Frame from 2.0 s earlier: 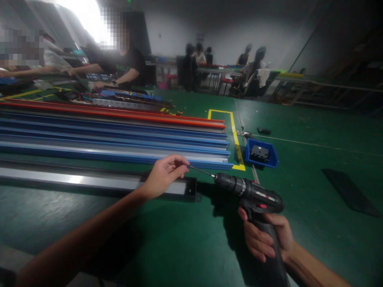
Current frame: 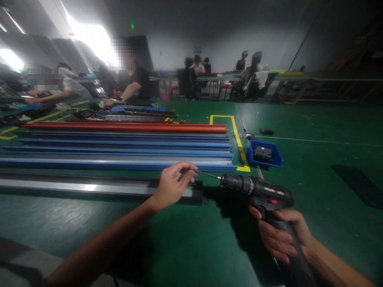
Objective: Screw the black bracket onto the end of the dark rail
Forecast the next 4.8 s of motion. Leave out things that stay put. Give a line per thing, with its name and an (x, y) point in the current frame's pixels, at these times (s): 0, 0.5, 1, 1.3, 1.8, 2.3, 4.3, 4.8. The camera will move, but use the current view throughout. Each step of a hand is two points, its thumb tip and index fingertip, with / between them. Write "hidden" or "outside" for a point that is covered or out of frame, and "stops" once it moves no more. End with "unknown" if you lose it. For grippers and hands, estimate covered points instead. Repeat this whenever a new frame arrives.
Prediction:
black cordless drill: (267, 199) (267, 198) (285, 195) (307, 214) (294, 220) (287, 197) stops
left hand: (195, 172)/(196, 170) (195, 177)/(196, 175) (184, 162)/(195, 167) (202, 175)/(209, 175) (206, 192)/(212, 190) (203, 182)/(205, 188) unknown
right hand: (274, 211)/(261, 217) (273, 213)/(258, 216) (293, 214)/(274, 214) (317, 236)/(293, 231) (305, 246)/(283, 241) (298, 218)/(278, 216) stops

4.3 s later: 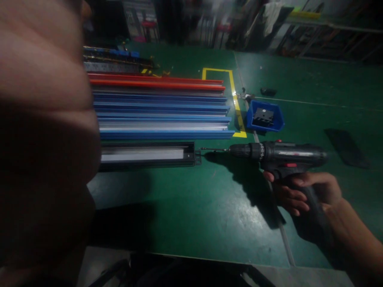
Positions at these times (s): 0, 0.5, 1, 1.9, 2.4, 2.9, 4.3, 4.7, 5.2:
black cordless drill: (288, 161) (290, 162) (288, 162) (278, 164) stops
right hand: (298, 182)/(277, 180) (298, 183)/(275, 180) (296, 183)/(274, 182) (286, 183)/(268, 184) (286, 182)/(269, 183) (284, 181)/(268, 185) (285, 184)/(267, 184) stops

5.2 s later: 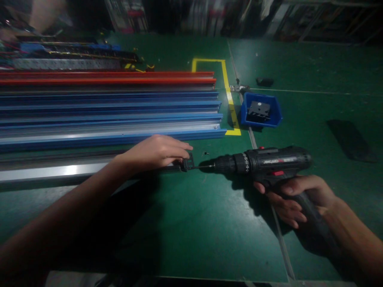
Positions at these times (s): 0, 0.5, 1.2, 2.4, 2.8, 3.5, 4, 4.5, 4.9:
right hand: (283, 190)/(263, 190) (283, 191)/(262, 191) (280, 192)/(252, 190) (280, 199)/(257, 192) (274, 195)/(258, 193) (274, 195)/(259, 193) (273, 195)/(257, 192) stops

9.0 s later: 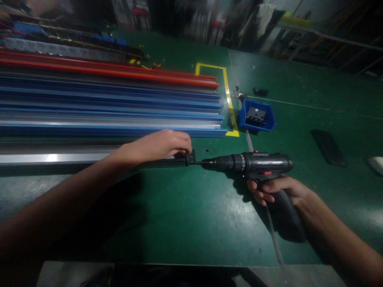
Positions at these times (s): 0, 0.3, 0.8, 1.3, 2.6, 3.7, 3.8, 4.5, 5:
black cordless drill: (264, 169) (264, 169) (265, 169) (264, 166) (261, 160) (254, 158) stops
left hand: (186, 151)/(188, 159) (186, 151)/(188, 158) (185, 151)/(189, 159) (187, 148)/(188, 154) (184, 146)/(185, 153) (175, 144)/(179, 152) stops
right hand: (266, 190)/(254, 188) (266, 189)/(252, 187) (266, 189)/(252, 187) (265, 186)/(252, 183) (268, 180)/(250, 178) (259, 176)/(243, 175) (259, 178)/(243, 176) (256, 177)/(243, 178) (256, 178)/(244, 177)

